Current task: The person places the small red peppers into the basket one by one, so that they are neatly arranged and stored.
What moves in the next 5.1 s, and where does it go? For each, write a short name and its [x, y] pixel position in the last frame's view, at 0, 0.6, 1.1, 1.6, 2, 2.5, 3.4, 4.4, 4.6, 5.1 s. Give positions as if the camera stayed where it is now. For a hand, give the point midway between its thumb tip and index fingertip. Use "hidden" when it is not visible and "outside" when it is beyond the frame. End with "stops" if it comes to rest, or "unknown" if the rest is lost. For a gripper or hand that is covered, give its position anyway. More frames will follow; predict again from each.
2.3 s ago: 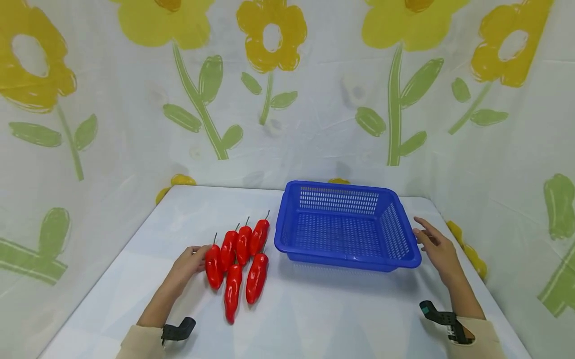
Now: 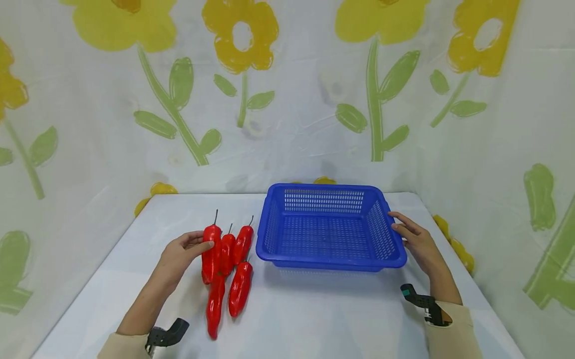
small red pepper: [211, 252] [238, 234] [261, 223] [284, 216] [301, 213] [316, 211] [342, 217] [357, 220] [360, 220] [361, 226]
left hand: [205, 239] [231, 220] [255, 210] [279, 204] [297, 203] [314, 201] [341, 207] [356, 212] [358, 213] [357, 217]

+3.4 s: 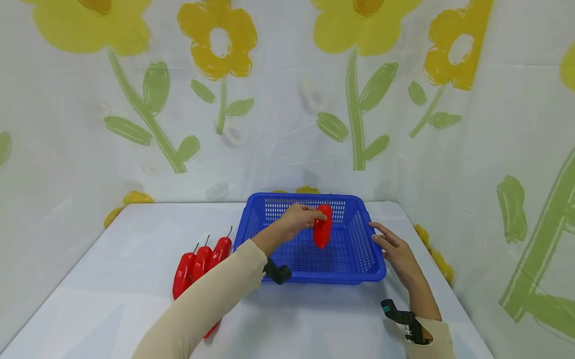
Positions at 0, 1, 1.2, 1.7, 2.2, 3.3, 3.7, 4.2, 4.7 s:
small red pepper: [323, 226] [338, 230] [341, 229] [342, 236] [345, 243] stops
left hand: [321, 216] [337, 222] [339, 222] [338, 227] [338, 232] [337, 225] [328, 221] [305, 218] [288, 220]

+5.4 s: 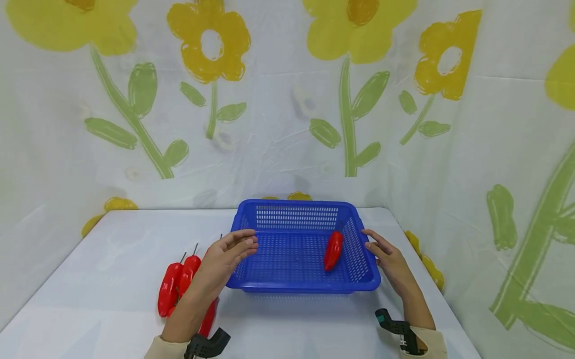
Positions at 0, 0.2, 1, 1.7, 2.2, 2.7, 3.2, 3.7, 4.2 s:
left hand: [249, 237] [243, 237] [201, 239] [176, 251] [179, 254] [174, 267] [173, 275] [166, 283] [159, 299]

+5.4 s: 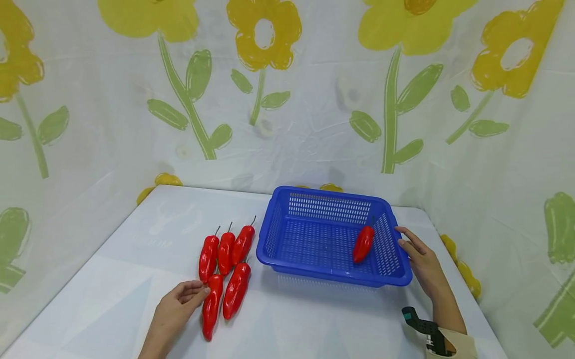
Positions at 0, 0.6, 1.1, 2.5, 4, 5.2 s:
small red pepper: [212, 306] [213, 308] [211, 310] [267, 229] [337, 219] [348, 239]
left hand: [203, 289] [210, 296] [207, 297] [263, 217] [334, 213] [345, 229]

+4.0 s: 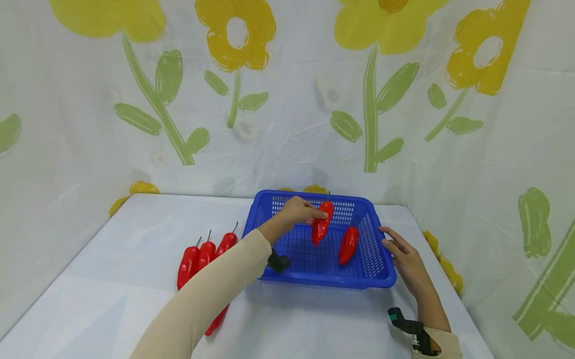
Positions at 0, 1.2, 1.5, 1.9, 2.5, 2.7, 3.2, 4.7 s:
small red pepper: [322, 222] [333, 242] [335, 247] [341, 248] stops
left hand: [318, 216] [330, 231] [331, 236] [335, 237] [338, 229] [337, 227] [327, 230] [242, 236]

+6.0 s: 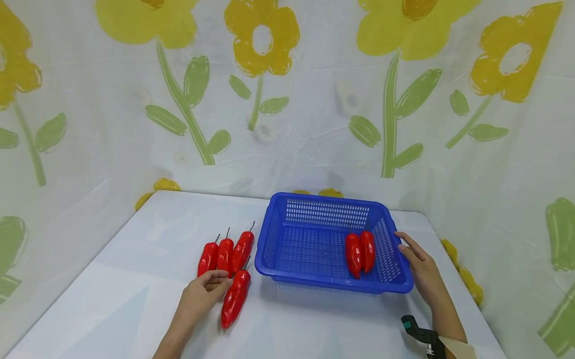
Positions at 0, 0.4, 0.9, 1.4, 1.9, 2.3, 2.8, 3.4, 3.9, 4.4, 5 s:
small red pepper: [235, 298] [235, 298] [238, 302] [238, 299] [236, 275] [244, 259] [263, 241] [285, 227] [302, 211] [316, 213] [334, 218]
left hand: [226, 281] [230, 289] [235, 300] [231, 296] [225, 272] [231, 256] [251, 238] [272, 223] [291, 210] [307, 215] [326, 220]

